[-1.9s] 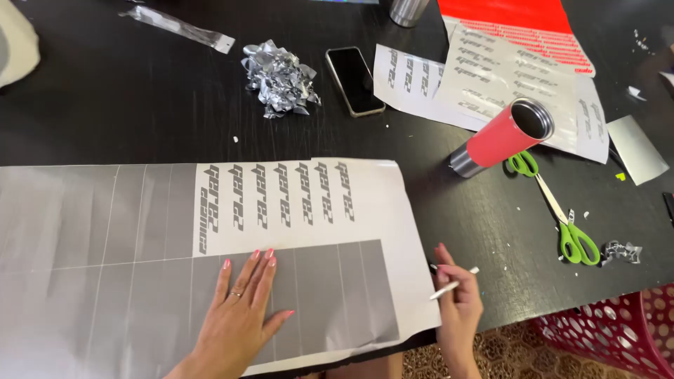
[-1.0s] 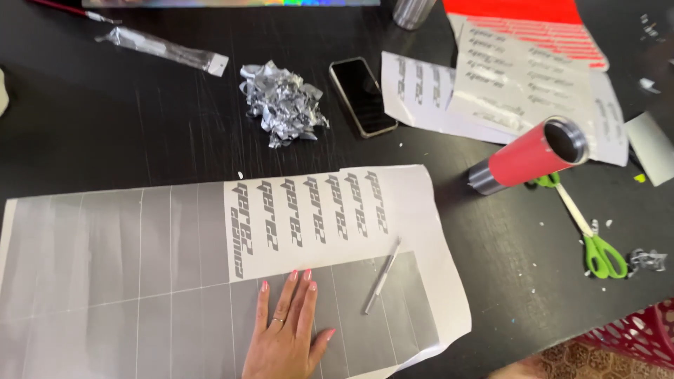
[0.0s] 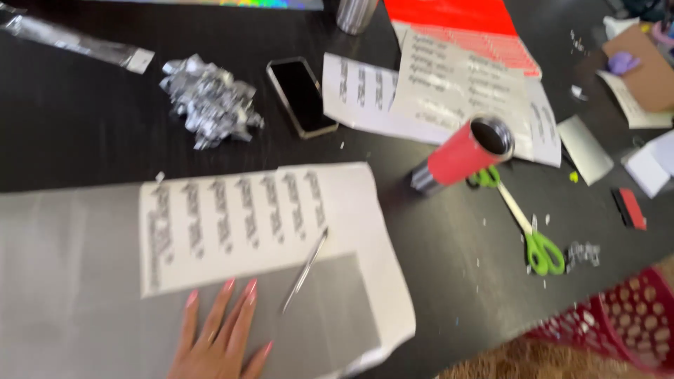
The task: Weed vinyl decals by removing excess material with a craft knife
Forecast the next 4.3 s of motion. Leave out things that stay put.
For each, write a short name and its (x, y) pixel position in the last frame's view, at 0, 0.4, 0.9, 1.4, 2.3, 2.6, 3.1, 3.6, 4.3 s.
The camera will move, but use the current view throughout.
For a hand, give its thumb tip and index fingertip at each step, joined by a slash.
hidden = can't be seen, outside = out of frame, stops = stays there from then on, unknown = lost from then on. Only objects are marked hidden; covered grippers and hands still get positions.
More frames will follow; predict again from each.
silver craft knife: (304, 271) (304, 271) (345, 281) (381, 290) (395, 305) (397, 312) (354, 299) stops
left hand: (271, 338)/(251, 292) (273, 361)/(258, 303) (274, 356)/(260, 300) (256, 376)/(257, 300) (345, 349)/(344, 264) (342, 336)/(334, 251) (338, 321)/(356, 280) (334, 319)/(356, 289) (334, 300)/(331, 257)

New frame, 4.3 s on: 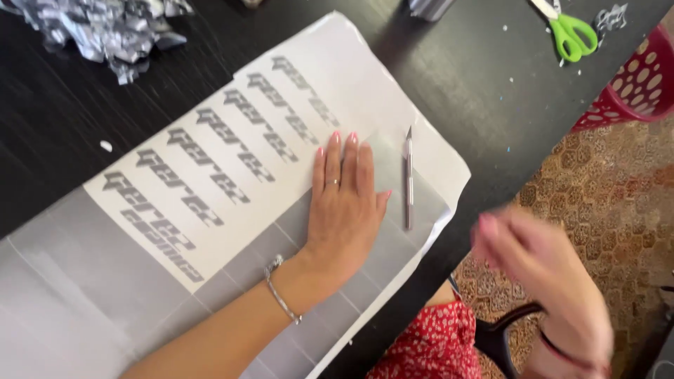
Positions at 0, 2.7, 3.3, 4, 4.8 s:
silver craft knife: (409, 179) hidden (447, 103) (430, 110) (452, 107)
left hand: (385, 187)/(367, 144) (369, 185)/(342, 181) (378, 160)/(365, 122) (374, 161)/(376, 126) (384, 162)/(390, 150)

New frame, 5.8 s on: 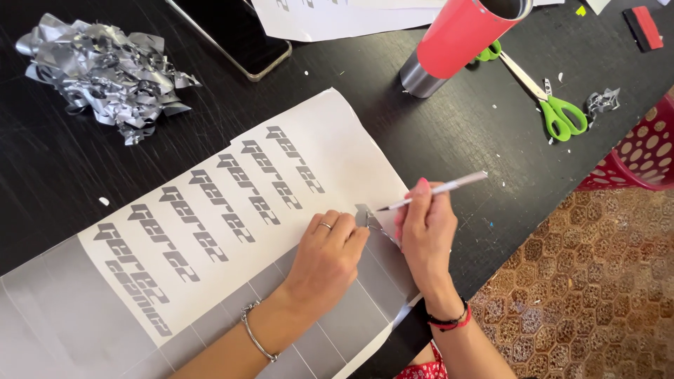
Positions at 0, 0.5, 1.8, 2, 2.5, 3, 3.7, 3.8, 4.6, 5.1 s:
silver craft knife: (434, 191) (425, 192) (443, 241) (440, 239) (439, 238) (434, 237) (434, 241) (434, 241) (432, 241) (428, 243)
crinkled strip of excess silver vinyl: (369, 221) (368, 216) (378, 235) (378, 233) stops
left hand: (344, 229)/(359, 240) (344, 218)/(354, 238) (368, 254)/(365, 262) (365, 233)/(376, 228) (366, 235)/(373, 246) (379, 239)/(382, 246) (372, 238)/(383, 241) (371, 238)/(383, 241) (367, 241)/(378, 247) (368, 244)/(378, 245)
right hand: (422, 182)/(404, 200) (413, 185)/(404, 201) (434, 229)/(421, 239) (430, 228)/(416, 237) (422, 228)/(411, 238) (420, 228)/(403, 238) (419, 232)/(404, 232) (419, 231)/(404, 233) (417, 232)/(399, 237) (414, 235)/(398, 237)

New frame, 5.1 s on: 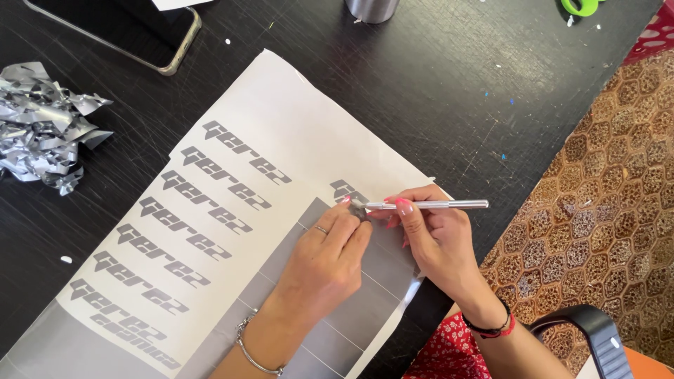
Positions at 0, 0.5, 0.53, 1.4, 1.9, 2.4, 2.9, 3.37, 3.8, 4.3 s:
right hand: (403, 201)/(389, 205) (408, 194)/(399, 202) (409, 194)/(400, 202) (408, 191)/(394, 211) (410, 191)/(398, 206) (404, 191)/(391, 220) (403, 192)/(389, 214) (405, 191)/(393, 211) (404, 190)/(389, 206) (412, 189)/(398, 211)

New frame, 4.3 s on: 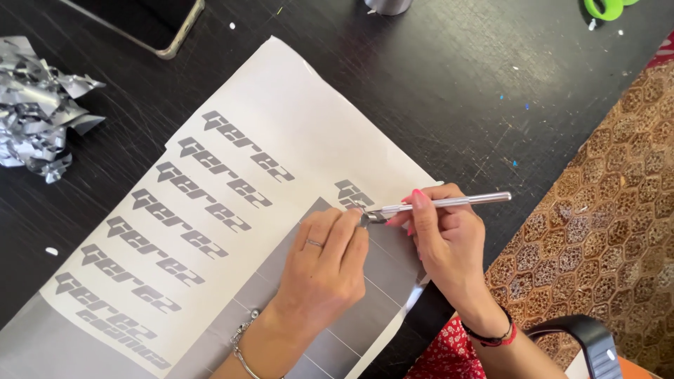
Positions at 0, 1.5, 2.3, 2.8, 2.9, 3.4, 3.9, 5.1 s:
silver craft knife: (438, 203) (432, 206) (436, 206) (437, 203) (436, 203) (438, 209) (426, 224) (444, 211)
left hand: (350, 230)/(358, 230) (373, 254)/(383, 233) (377, 244)/(380, 231) (372, 234)/(375, 231) (375, 236)/(375, 231) (375, 252)/(380, 234) (371, 243)/(375, 231) (377, 265)/(389, 249)
right hand: (420, 195)/(404, 216) (401, 209)/(404, 206) (407, 212)/(409, 210) (409, 213)/(409, 203) (409, 213)/(409, 203) (408, 219)/(409, 208) (418, 234)/(414, 223) (415, 217)/(426, 208)

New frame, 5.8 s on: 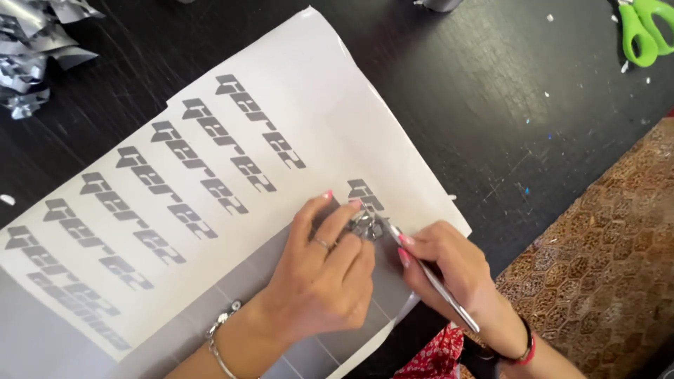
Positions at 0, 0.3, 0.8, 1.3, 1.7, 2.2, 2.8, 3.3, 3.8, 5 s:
silver craft knife: (432, 276) (421, 270) (417, 273) (427, 279) (430, 276) (421, 272) (422, 273) (422, 273) (434, 258) (434, 291)
crinkled strip of excess silver vinyl: (364, 224) (368, 228) (374, 233) (374, 234) (375, 234) (375, 233) (374, 233) (375, 234) (377, 243) (371, 218)
left hand: (361, 259)/(362, 253) (352, 257)/(353, 269) (353, 257)/(356, 270) (353, 261)/(354, 271) (364, 268)/(363, 266) (358, 263)/(362, 265) (359, 263)/(359, 270) (361, 267)/(367, 259) (356, 273)/(363, 269) (362, 216)/(392, 216)
right hand: (404, 255)/(406, 249) (396, 253)/(398, 244) (395, 253)/(402, 250) (400, 252)/(407, 254) (404, 254)/(406, 248) (396, 253)/(398, 246) (396, 255)/(400, 250) (397, 254)/(401, 250) (411, 241)/(414, 229) (409, 259)/(419, 265)

